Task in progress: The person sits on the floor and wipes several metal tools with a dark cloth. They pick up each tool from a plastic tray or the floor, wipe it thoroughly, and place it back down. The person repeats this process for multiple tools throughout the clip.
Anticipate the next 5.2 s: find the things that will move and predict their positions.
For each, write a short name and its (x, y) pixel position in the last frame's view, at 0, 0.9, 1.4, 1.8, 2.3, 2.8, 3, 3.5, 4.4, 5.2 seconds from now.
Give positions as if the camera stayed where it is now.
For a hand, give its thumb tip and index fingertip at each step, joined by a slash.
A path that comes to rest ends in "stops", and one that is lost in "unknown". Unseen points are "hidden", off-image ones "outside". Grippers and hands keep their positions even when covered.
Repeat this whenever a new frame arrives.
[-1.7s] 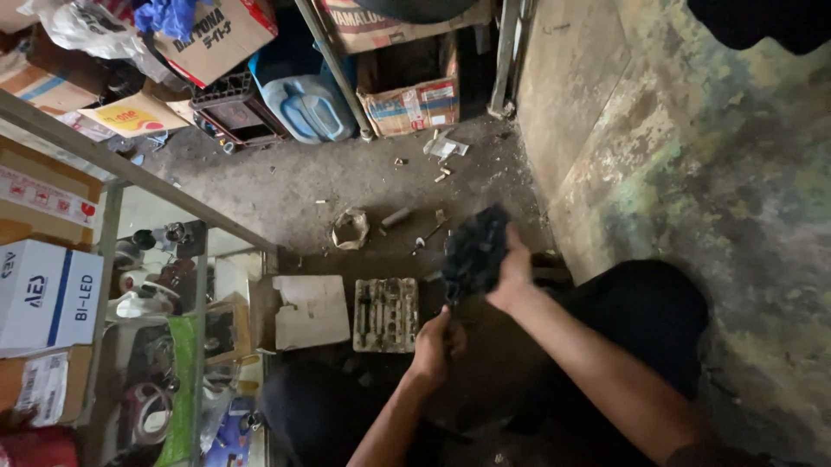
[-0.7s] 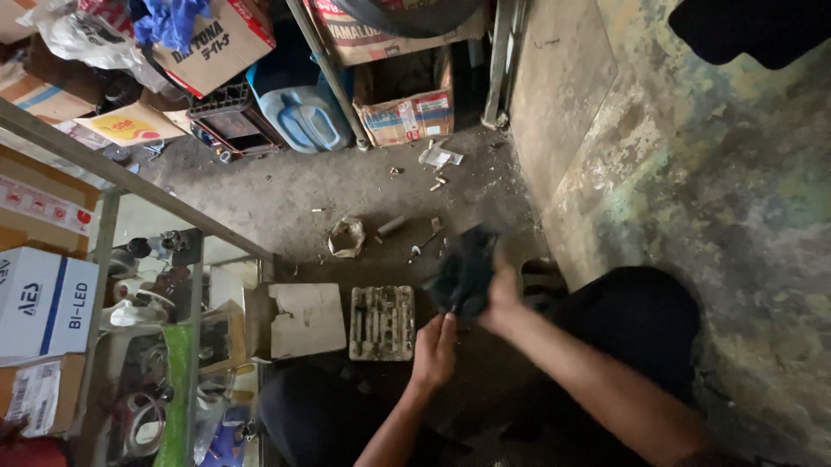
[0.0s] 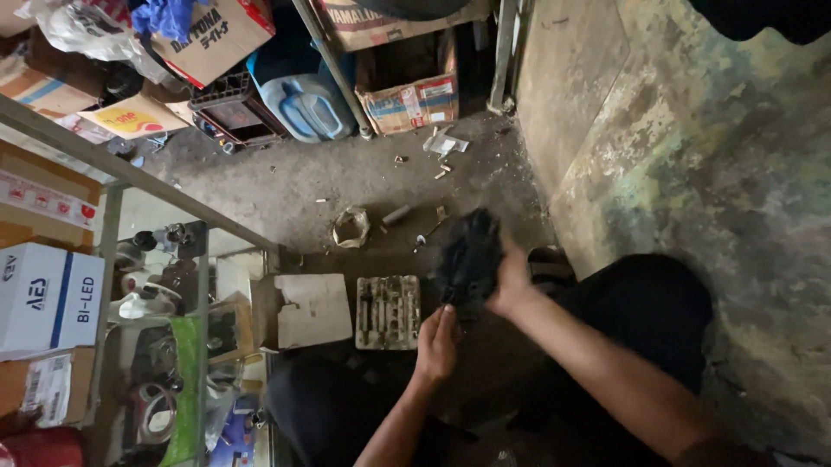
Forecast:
dark blue cloth: (469, 257) (454, 272) (481, 238) (458, 259) (506, 227) (461, 268) (486, 236) (468, 254) (441, 268) (448, 295)
long dark metal rod tool: (451, 296) (446, 298) (461, 287) (452, 293) (481, 279) (452, 295) (466, 283) (463, 297) (440, 245) (425, 296)
left hand: (449, 306)/(454, 328) (440, 303)/(446, 325) (442, 307)/(443, 331) (450, 303)/(454, 313) (454, 304)/(460, 330) (440, 301)/(443, 328) (447, 303)/(445, 329) (453, 303)/(463, 315) (437, 305)/(442, 326) (423, 305)/(420, 311)
right hand: (493, 228)/(463, 228) (486, 238)/(448, 244) (516, 214)/(474, 215) (488, 230)/(453, 235) (549, 197)/(511, 193) (492, 240)/(454, 246) (528, 208)/(484, 208) (501, 228)/(463, 231) (452, 256)/(436, 259) (455, 315)/(455, 282)

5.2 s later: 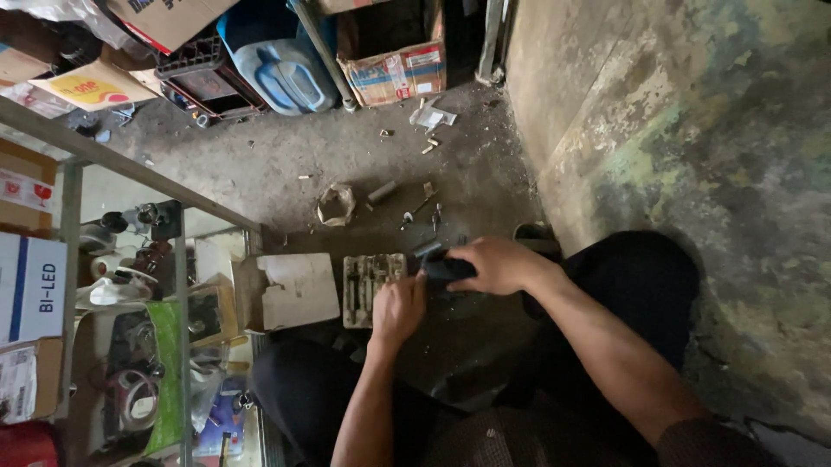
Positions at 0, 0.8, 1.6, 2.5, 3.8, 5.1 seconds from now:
dark blue cloth: (445, 270) (445, 234) (466, 225) (496, 222) (420, 273) (431, 303)
long dark metal rod tool: (421, 270) (424, 224) (432, 263) (471, 270) (416, 282) (365, 257)
left hand: (419, 279)/(415, 285) (409, 268)/(411, 278) (411, 279)/(422, 306) (445, 276)/(459, 303) (410, 288)/(418, 312) (383, 275)/(383, 266)
right hand: (452, 290)/(452, 257) (468, 220)/(467, 231) (476, 209)/(450, 209) (540, 183)/(495, 178) (427, 259)/(434, 250) (427, 289)/(418, 293)

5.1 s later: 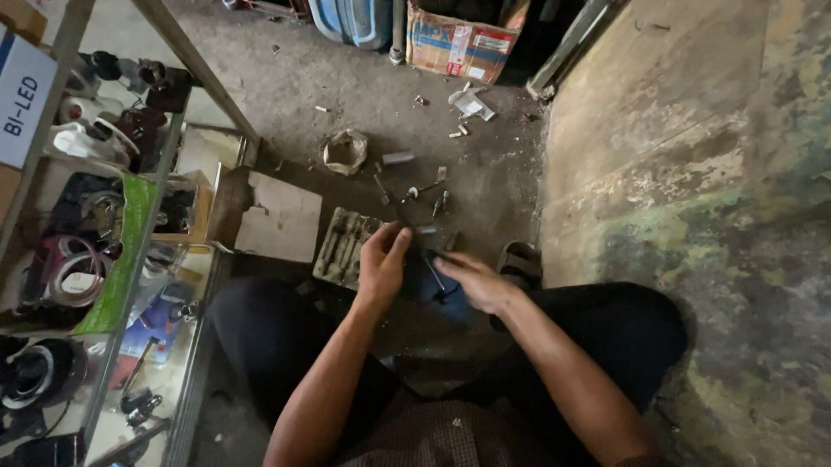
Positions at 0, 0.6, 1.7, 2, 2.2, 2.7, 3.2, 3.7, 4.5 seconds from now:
dark blue cloth: (436, 276) (434, 281) (450, 273) (462, 257) (468, 249) (475, 246) (458, 236) (464, 232) (484, 230)
long dark metal rod tool: (393, 208) (403, 212) (378, 210) (455, 228) (462, 228) (461, 218) (462, 218) (487, 224) (503, 215)
left hand: (406, 231)/(405, 223) (412, 233)/(405, 227) (391, 235)/(380, 222) (447, 260)/(444, 246) (452, 263)/(439, 257) (439, 252)/(432, 267) (436, 253)/(432, 259) (456, 263)/(446, 260) (462, 259)/(454, 264)
right hand: (439, 261)/(426, 262) (441, 265)/(433, 254) (459, 250)/(453, 247) (470, 236)/(457, 232) (476, 232)/(466, 221) (501, 232)/(492, 220) (495, 238)/(461, 225) (468, 225)/(454, 236) (493, 219)/(482, 224)

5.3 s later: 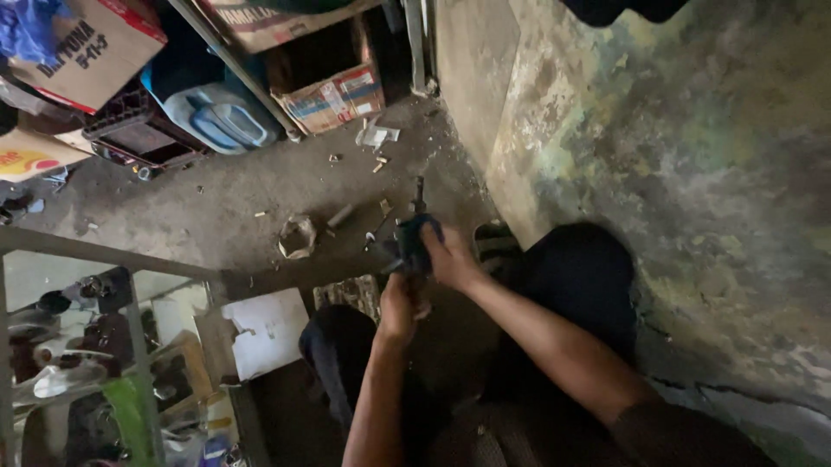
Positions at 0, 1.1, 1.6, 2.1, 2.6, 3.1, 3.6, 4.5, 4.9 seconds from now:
dark blue cloth: (413, 244) (425, 212) (407, 219) (410, 223) (437, 228) (412, 247) (412, 243) (413, 246) (445, 227)
long dark metal rod tool: (417, 221) (409, 257) (404, 250) (400, 265) (395, 285) (385, 294) (406, 288) (399, 296) (416, 285)
left hand: (399, 268)/(413, 285) (402, 283)/(409, 287) (396, 281)/(407, 286) (396, 292)/(399, 304) (383, 324)/(391, 337) (378, 329)/(387, 332) (401, 323)/(398, 317) (389, 322)/(388, 318) (388, 323)/(389, 333)
right hand: (424, 224)/(413, 230) (429, 194)/(440, 178) (425, 196)/(404, 205) (398, 225)/(408, 229) (427, 207)/(443, 222) (422, 213)/(406, 228) (423, 207)/(408, 210) (414, 204)/(420, 224) (448, 172)/(442, 195)

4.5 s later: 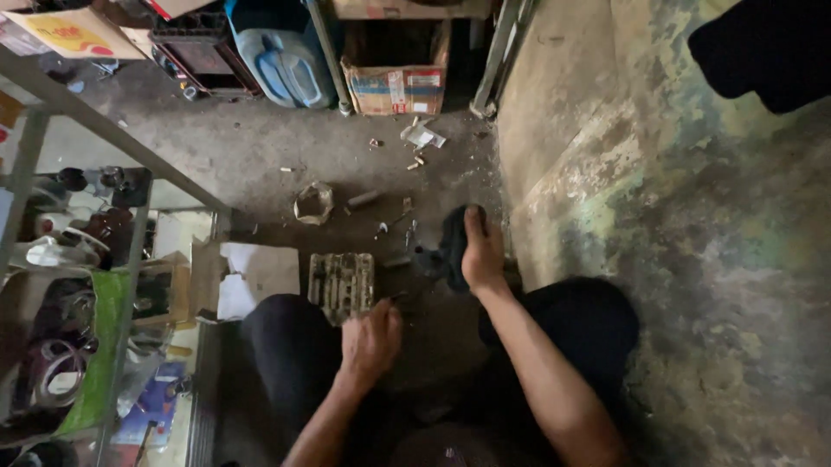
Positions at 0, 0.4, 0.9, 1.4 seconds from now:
dark blue cloth: (449, 249) (494, 247) (454, 256) (467, 257)
long dark metal rod tool: (413, 288) (435, 286) (420, 290) (436, 288)
left hand: (394, 308)/(392, 304) (394, 308)/(388, 318) (389, 310)/(392, 316) (402, 311)/(412, 319)
right hand: (471, 212)/(464, 232) (523, 199)/(508, 217) (459, 237)/(455, 228) (484, 220)/(453, 221)

